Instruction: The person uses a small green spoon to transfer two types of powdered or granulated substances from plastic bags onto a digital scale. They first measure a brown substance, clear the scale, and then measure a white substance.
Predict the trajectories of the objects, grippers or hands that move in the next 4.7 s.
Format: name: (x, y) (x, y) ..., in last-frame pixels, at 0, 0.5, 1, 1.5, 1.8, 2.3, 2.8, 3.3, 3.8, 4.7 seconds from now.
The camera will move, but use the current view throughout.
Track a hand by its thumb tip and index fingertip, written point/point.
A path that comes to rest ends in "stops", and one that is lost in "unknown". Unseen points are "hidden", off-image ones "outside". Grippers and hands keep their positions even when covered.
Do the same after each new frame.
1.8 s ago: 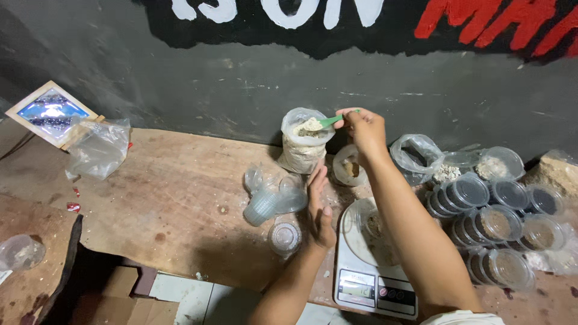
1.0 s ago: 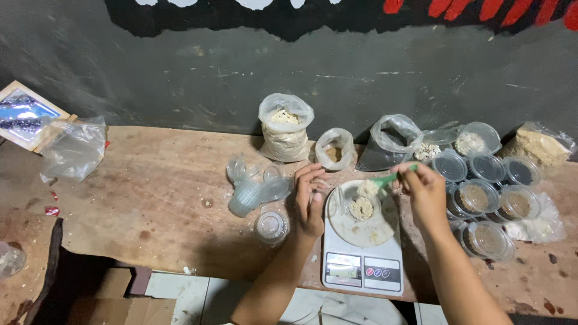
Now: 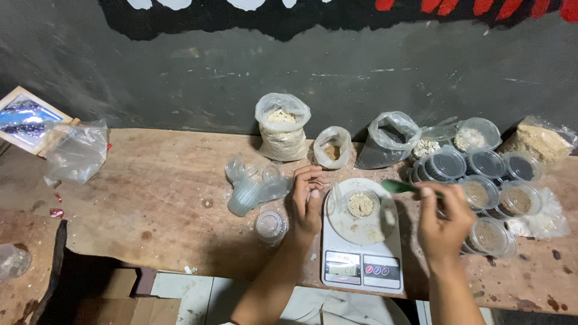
small green plastic spoon: (408, 188) (434, 173) (296, 110) (301, 117) (291, 119) (294, 111) (309, 105) (362, 135) (382, 197) (428, 195)
left hand: (315, 191)/(319, 174) (307, 188)/(305, 156) (302, 186)/(292, 150) (298, 182)/(280, 146) (300, 181)/(285, 146) (305, 188)/(295, 150) (318, 204)/(320, 169) (317, 200)/(323, 174) (329, 204)/(333, 175) (317, 197)/(315, 161)
right hand: (426, 187)/(417, 186) (458, 172)/(450, 170) (298, 98)/(296, 100) (306, 106)/(302, 113) (295, 110)/(291, 114) (302, 101)/(295, 105) (325, 98)/(316, 96) (378, 127)/(369, 124) (394, 192)/(383, 194) (457, 198)/(445, 195)

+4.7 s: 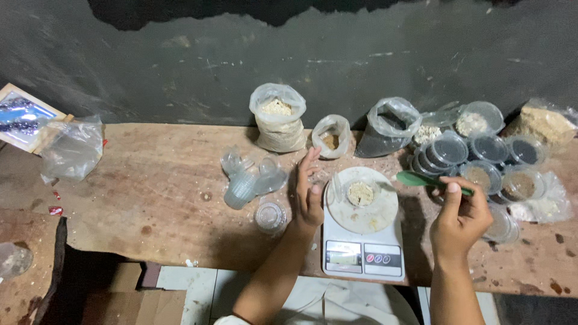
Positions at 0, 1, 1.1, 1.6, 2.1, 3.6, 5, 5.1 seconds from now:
small green plastic spoon: (428, 181) (295, 100) (289, 105) (295, 107) (292, 107) (374, 140) (410, 177) (422, 177)
left hand: (314, 187)/(311, 150) (295, 180)/(270, 139) (294, 180)/(269, 138) (293, 176)/(272, 138) (293, 175)/(274, 138) (308, 182)/(312, 160) (303, 176)/(312, 162) (304, 175)/(314, 163)
right hand: (458, 184)/(446, 181) (307, 89)/(300, 90) (291, 95)/(290, 100) (298, 96)/(291, 102) (297, 96)/(293, 104) (395, 132)/(382, 128) (430, 178)/(422, 174) (442, 178)/(434, 174)

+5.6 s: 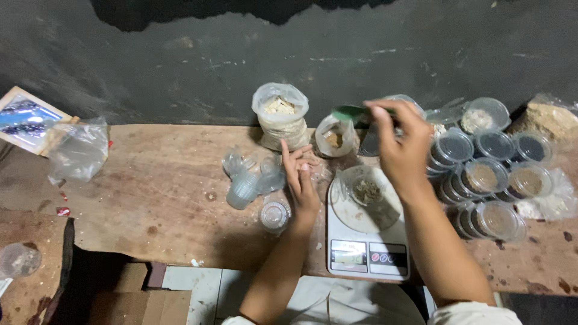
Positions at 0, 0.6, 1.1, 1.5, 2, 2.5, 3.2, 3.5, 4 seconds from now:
small green plastic spoon: (361, 113) (300, 106) (293, 104) (302, 97) (355, 117) (382, 187) (381, 187) (413, 180) (423, 181)
left hand: (303, 165)/(280, 142) (299, 162)/(277, 140) (301, 159)/(280, 138) (311, 164)/(310, 150) (313, 164)/(315, 155) stops
right hand: (377, 106)/(368, 104) (301, 91)/(302, 99) (297, 92)/(294, 101) (319, 85)/(310, 87) (372, 107)/(361, 105) (396, 184)/(389, 186) (402, 181)/(392, 184) (436, 179)/(427, 177) (448, 181)/(438, 178)

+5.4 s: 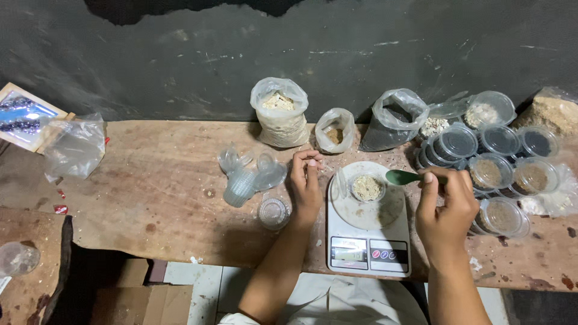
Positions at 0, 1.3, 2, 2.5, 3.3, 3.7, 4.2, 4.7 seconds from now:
small green plastic spoon: (414, 177) (296, 97) (376, 125) (392, 174) (423, 170) (379, 134) (295, 101) (311, 87)
left hand: (310, 161)/(316, 155) (302, 157)/(274, 136) (313, 161)/(296, 142) (314, 164)/(303, 148) (314, 162)/(304, 147) (312, 162)/(287, 138) (308, 161)/(274, 137) (310, 161)/(286, 139)
right hand: (434, 175)/(425, 175) (306, 83)/(296, 87) (397, 115)/(386, 112) (405, 168)/(397, 170) (447, 167)/(435, 167) (395, 124)/(386, 124) (299, 88)/(294, 95) (328, 75)/(316, 76)

